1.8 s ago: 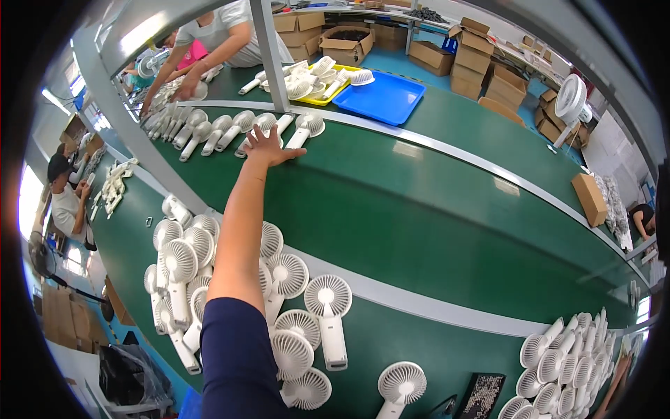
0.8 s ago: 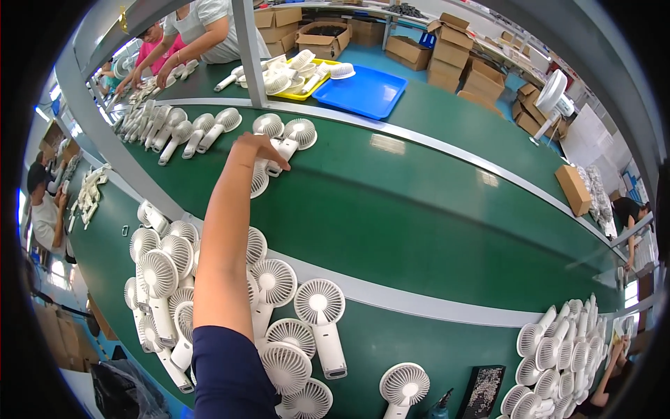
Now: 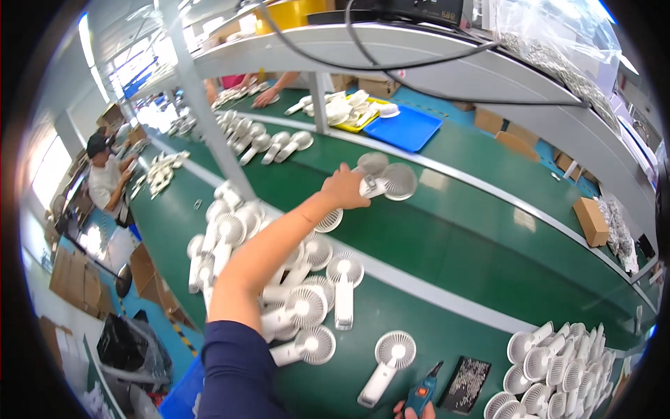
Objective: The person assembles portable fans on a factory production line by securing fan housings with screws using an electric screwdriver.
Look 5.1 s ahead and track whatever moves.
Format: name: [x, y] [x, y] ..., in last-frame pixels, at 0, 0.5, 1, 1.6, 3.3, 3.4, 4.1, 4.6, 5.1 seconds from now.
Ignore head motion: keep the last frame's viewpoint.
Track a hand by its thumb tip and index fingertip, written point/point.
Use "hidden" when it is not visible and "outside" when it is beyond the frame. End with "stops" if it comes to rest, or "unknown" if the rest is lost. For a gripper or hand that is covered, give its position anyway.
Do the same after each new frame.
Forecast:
white handheld fan: [296, 145] [296, 145] [296, 145] [296, 145] [318, 147] [317, 149] [376, 194] [410, 285] [416, 319]
bunch of white handheld fans: [372, 186] [189, 367] [241, 391] hidden hidden hidden hidden hidden hidden
bunch of white handheld fans: [268, 146] [268, 146] [268, 146] [268, 146] [284, 144] [284, 145] [343, 175] [395, 244] [179, 365]
left hand: [365, 205]/[361, 178] [203, 401]/[181, 380] [262, 411]/[240, 398] [275, 200]/[271, 186] [305, 167]/[297, 154] [304, 170]/[297, 157] [357, 206]/[350, 194] [390, 257]/[371, 247] [171, 404]/[164, 391]
right hand: [405, 409]/[407, 401] [419, 393]/[420, 376] [420, 395]/[421, 381] [422, 404]/[424, 385] outside/[401, 413] outside/[396, 414] [402, 405]/[403, 400] [406, 393]/[407, 379] [419, 390]/[403, 384]

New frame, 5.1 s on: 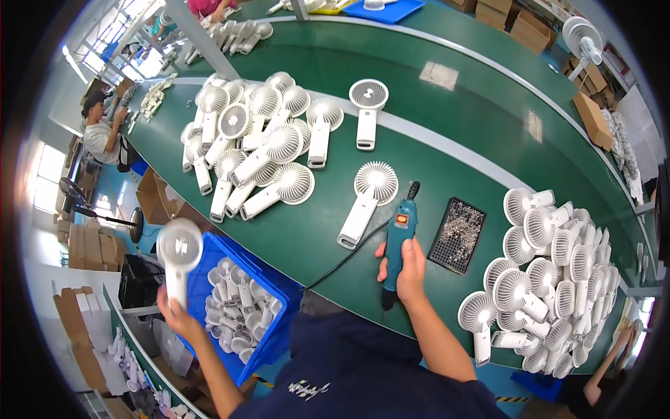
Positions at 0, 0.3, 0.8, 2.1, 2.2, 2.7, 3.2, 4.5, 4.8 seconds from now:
teal electric screwdriver: [399, 241] [405, 244] [484, 319] [537, 347] [527, 360] [502, 352] [517, 369] [520, 268] [518, 272]
white handheld fan: [368, 199] [368, 199] [368, 199] [384, 230] [389, 225] [397, 228] [400, 230] [384, 215] [381, 216]
white handheld fan: [367, 109] [367, 109] [367, 109] [386, 189] [396, 194] [421, 205] [415, 235] [389, 221] [387, 222]
bunch of white handheld fans: [179, 258] [223, 309] hidden hidden hidden hidden hidden hidden hidden
left hand: [169, 298]/[165, 288] [227, 329]/[220, 333] [310, 184]/[305, 161] [370, 268]/[384, 223] [381, 263]/[389, 224] [386, 274]/[415, 239] [378, 287]/[421, 254] [414, 259]/[431, 241] [415, 257]/[419, 247]
right hand: [407, 239]/[391, 234] [426, 237]/[396, 238] [481, 345]/[484, 282] [540, 380]/[545, 316] [531, 387]/[529, 334] [500, 364]/[494, 333] [515, 394]/[528, 342] [541, 304]/[534, 231] [533, 314]/[531, 230]

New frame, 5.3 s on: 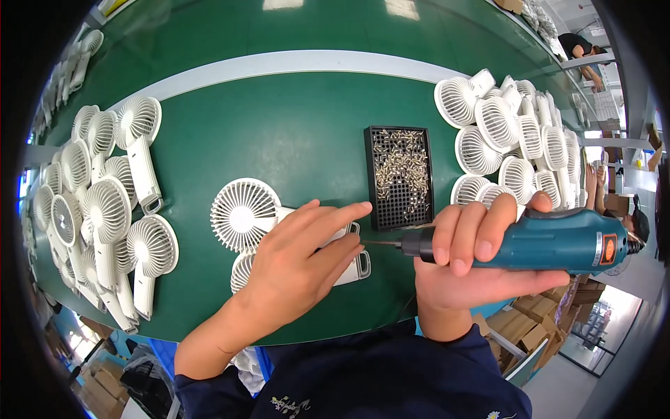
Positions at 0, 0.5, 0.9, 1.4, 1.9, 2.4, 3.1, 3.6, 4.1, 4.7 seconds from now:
teal electric screwdriver: [529, 242] [519, 230] [513, 224] [509, 267] [477, 300] [508, 247] [501, 280] [469, 319] [538, 270] [533, 232]
left hand: [350, 251]/[351, 238] [349, 254]/[348, 242] [347, 255]/[346, 243] [318, 241]/[349, 201] [324, 234]/[353, 198] [354, 262]/[350, 253] [341, 260]/[353, 247] [309, 250]/[352, 215] [315, 247]/[350, 220] [336, 239]/[349, 226]
right hand: [563, 286]/[553, 181] [560, 259]/[536, 178] [555, 253]/[528, 179] [535, 316]/[515, 213] [497, 357]/[479, 239] [553, 281]/[520, 188] [536, 326]/[508, 235] [452, 359]/[444, 268] [549, 321]/[556, 217] [549, 280]/[539, 180]

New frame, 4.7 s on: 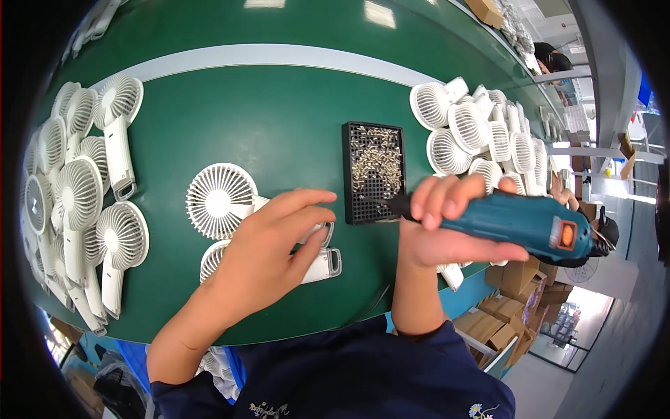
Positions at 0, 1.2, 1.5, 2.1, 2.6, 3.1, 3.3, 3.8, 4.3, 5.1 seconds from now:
teal electric screwdriver: [508, 222] [484, 295] [480, 288] [471, 308] [490, 270] [491, 255] [488, 243] [477, 332] [453, 351] [428, 280]
white handheld fan: [251, 211] [253, 208] [253, 208] [254, 208] [254, 206] [251, 208] [251, 208] [254, 203] [256, 202] [244, 70]
white handheld fan: [262, 264] [265, 265] [264, 266] [266, 266] [265, 265] [265, 265] [265, 265] [265, 262] [266, 262] [235, 128]
left hand: [313, 231]/[327, 218] [322, 272]/[332, 249] [323, 273]/[331, 257] [322, 272]/[329, 255] [331, 269]/[326, 256] [337, 272]/[330, 259] [339, 277]/[333, 263] [305, 257]/[338, 238] [304, 255]/[339, 233] [263, 113]/[267, 42]
right hand: [525, 267]/[513, 174] [505, 347]/[471, 248] [491, 340]/[459, 239] [472, 360]/[442, 263] [521, 310]/[496, 217] [531, 288]/[502, 208] [527, 270]/[493, 198] [488, 374]/[470, 300] [455, 384]/[428, 313] [450, 294]/[405, 265]

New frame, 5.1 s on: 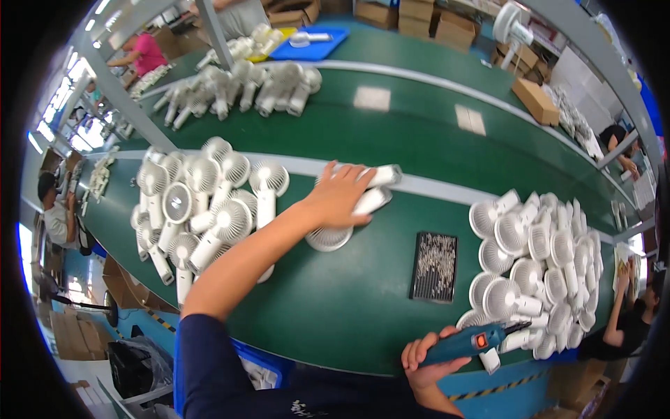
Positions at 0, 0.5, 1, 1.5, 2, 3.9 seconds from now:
teal electric screwdriver: [457, 346] [448, 329] [441, 327] [427, 315] [419, 309] [414, 312]
white handheld fan: [354, 180] [391, 106] stops
white handheld fan: [343, 222] [401, 129] stops
bunch of white handheld fans: [296, 88] [296, 88] [299, 85] [318, 100] [328, 210] [354, 245]
bunch of white handheld fans: hidden hidden hidden [282, 80] [282, 80] [278, 197]
left hand: [366, 216]/[372, 169] [321, 104]/[288, 90] [315, 102]/[282, 94] [320, 128]/[302, 121] [327, 245]/[302, 206] [293, 226]/[264, 204]
right hand: [473, 359]/[442, 333] [463, 339]/[426, 323] [449, 339]/[413, 324] [438, 321]/[404, 313] [433, 312]/[404, 308] [428, 311]/[398, 310]

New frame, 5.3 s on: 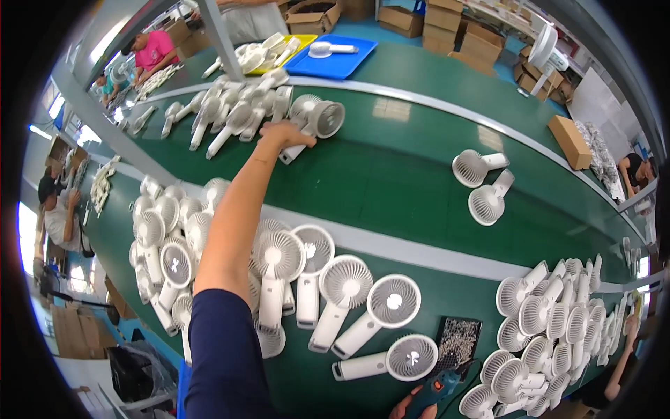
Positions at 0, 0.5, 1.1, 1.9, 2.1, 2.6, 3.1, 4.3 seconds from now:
teal electric screwdriver: [431, 394] [438, 384] [436, 380] [436, 382] [435, 380] [423, 373] [441, 370] [428, 365]
bunch of white handheld fans: [308, 123] [271, 149] [205, 277] [218, 308] [218, 308] [218, 308] hidden hidden
bunch of white handheld fans: hidden hidden [258, 124] [258, 124] [258, 124] [258, 124] [296, 64] [314, 71]
left hand: [313, 146]/[287, 129] [274, 202]/[256, 160] [236, 296]/[199, 265] [220, 323]/[190, 309] [221, 333]/[197, 320] [256, 151]/[244, 126] [302, 82]/[287, 77] [297, 93]/[296, 87]
right hand: [435, 407]/[415, 390] [451, 387]/[425, 378] [448, 382]/[423, 376] [448, 386]/[422, 378] [448, 383]/[422, 375] [427, 378]/[406, 366] [414, 400]/[402, 386] [391, 389]/[396, 377]

